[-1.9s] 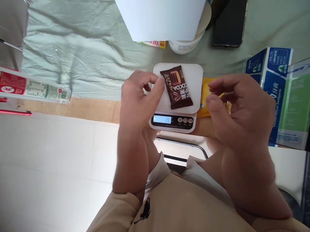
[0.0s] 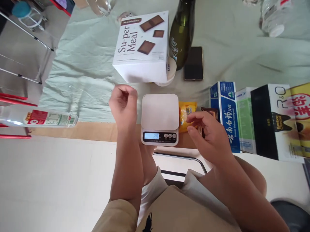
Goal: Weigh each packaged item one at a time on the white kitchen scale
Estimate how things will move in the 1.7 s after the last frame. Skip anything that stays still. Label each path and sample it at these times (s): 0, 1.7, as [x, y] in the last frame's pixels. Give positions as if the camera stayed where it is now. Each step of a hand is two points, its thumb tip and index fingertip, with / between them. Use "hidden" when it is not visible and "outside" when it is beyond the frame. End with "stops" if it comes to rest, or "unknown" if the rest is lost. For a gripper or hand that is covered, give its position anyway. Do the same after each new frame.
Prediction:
white Super Meal box: [143, 46] [155, 105]
left hand: [134, 85]/[131, 94] [115, 107]/[121, 124]
right hand: [187, 127]/[185, 120] [181, 153]/[188, 123]

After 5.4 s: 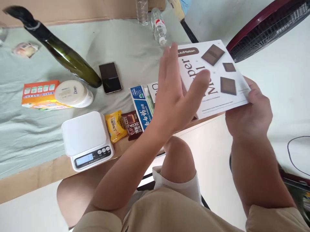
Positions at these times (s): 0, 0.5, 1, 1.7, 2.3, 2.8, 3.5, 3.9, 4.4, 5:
white Super Meal box: [211, 77] [213, 78] [177, 95] stops
orange soap pack: [41, 95] [41, 95] [41, 95] [45, 101] outside [64, 140] [59, 141] [59, 141] [54, 144] [111, 78]
left hand: [206, 71]/[184, 40] [195, 69]/[190, 57] [17, 129]/[8, 128] [20, 110]/[31, 105] outside unknown
right hand: [248, 91]/[233, 76] [259, 94]/[238, 72] [141, 169]/[127, 156] [63, 113]/[51, 90] [10, 137]/outside [84, 151]/[76, 126] [106, 154]/[108, 124] [84, 152]/[79, 124] [75, 149]/[61, 130] [121, 95]/[90, 65]

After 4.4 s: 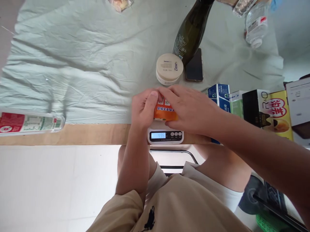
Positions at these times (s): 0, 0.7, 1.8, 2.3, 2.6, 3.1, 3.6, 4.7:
orange soap pack: [165, 108] [225, 63] [231, 78] [230, 76] stops
white Dove jar: [170, 69] [170, 69] [170, 69] [170, 69] [167, 68] [180, 75] [174, 106] [171, 106]
left hand: [160, 89]/[160, 107] [178, 100]/[185, 90] unknown
right hand: [169, 119]/[158, 96] [227, 84]/[212, 41] [220, 53]/[224, 65] [180, 89]/[173, 68] unknown

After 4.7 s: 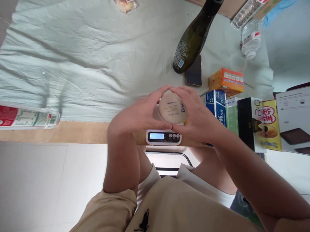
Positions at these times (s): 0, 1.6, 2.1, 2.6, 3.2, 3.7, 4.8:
white Dove jar: [172, 108] hidden [246, 71] stops
dark green pump bottle: [193, 40] [193, 40] [193, 40] [194, 34] [187, 70] [179, 99] [185, 100]
left hand: [173, 127]/[172, 88] [241, 77]/[239, 54] [189, 58]/[181, 33] [200, 63]/[188, 36] [188, 109]/[176, 70] [184, 131]/[173, 87] [176, 136]/[162, 92]

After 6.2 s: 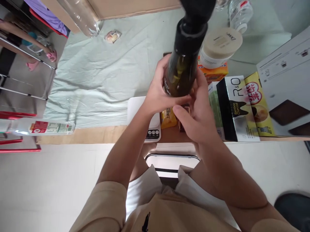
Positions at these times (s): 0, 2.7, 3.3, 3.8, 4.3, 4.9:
dark green pump bottle: [183, 61] [191, 74] stops
clear plastic bottle with red and green label: [31, 127] [37, 125] [64, 121] [131, 105] [162, 65] [166, 74]
left hand: [192, 101]/[176, 59] [40, 144]/[54, 132] [69, 152]/[73, 130] [146, 139]/[137, 112] [171, 86]/[162, 72] [158, 91]/[153, 84]
right hand: [172, 105]/[187, 63] [69, 139]/[62, 125] [86, 145]/[89, 128] [142, 139]/[149, 109] [171, 142]/[172, 136] [172, 135]/[174, 126]

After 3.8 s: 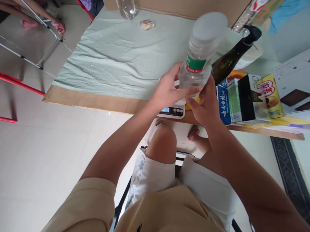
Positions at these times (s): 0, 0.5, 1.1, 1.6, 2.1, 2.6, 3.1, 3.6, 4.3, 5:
clear plastic bottle with red and green label: [198, 61] [206, 51] [206, 59] stops
yellow soap packet: [192, 98] [192, 98] [192, 98] [192, 98] [191, 99] [192, 99] [192, 99] [195, 93] [176, 87] [175, 87]
left hand: [200, 91]/[192, 73] [209, 68]/[200, 58] [202, 67]/[193, 64] [175, 62]/[174, 74] [167, 63]/[164, 78] [170, 65]/[168, 79] [187, 84]/[186, 85] [190, 92]/[189, 90] [170, 69]/[168, 81] [169, 65]/[168, 79]
right hand: [183, 101]/[198, 75] [205, 109]/[214, 97] [202, 108]/[209, 97] [199, 97]/[198, 89] [189, 107]/[185, 91] [192, 104]/[187, 89] [191, 104]/[186, 93] [193, 98]/[187, 94] [171, 96]/[166, 95] [186, 93]/[181, 88]

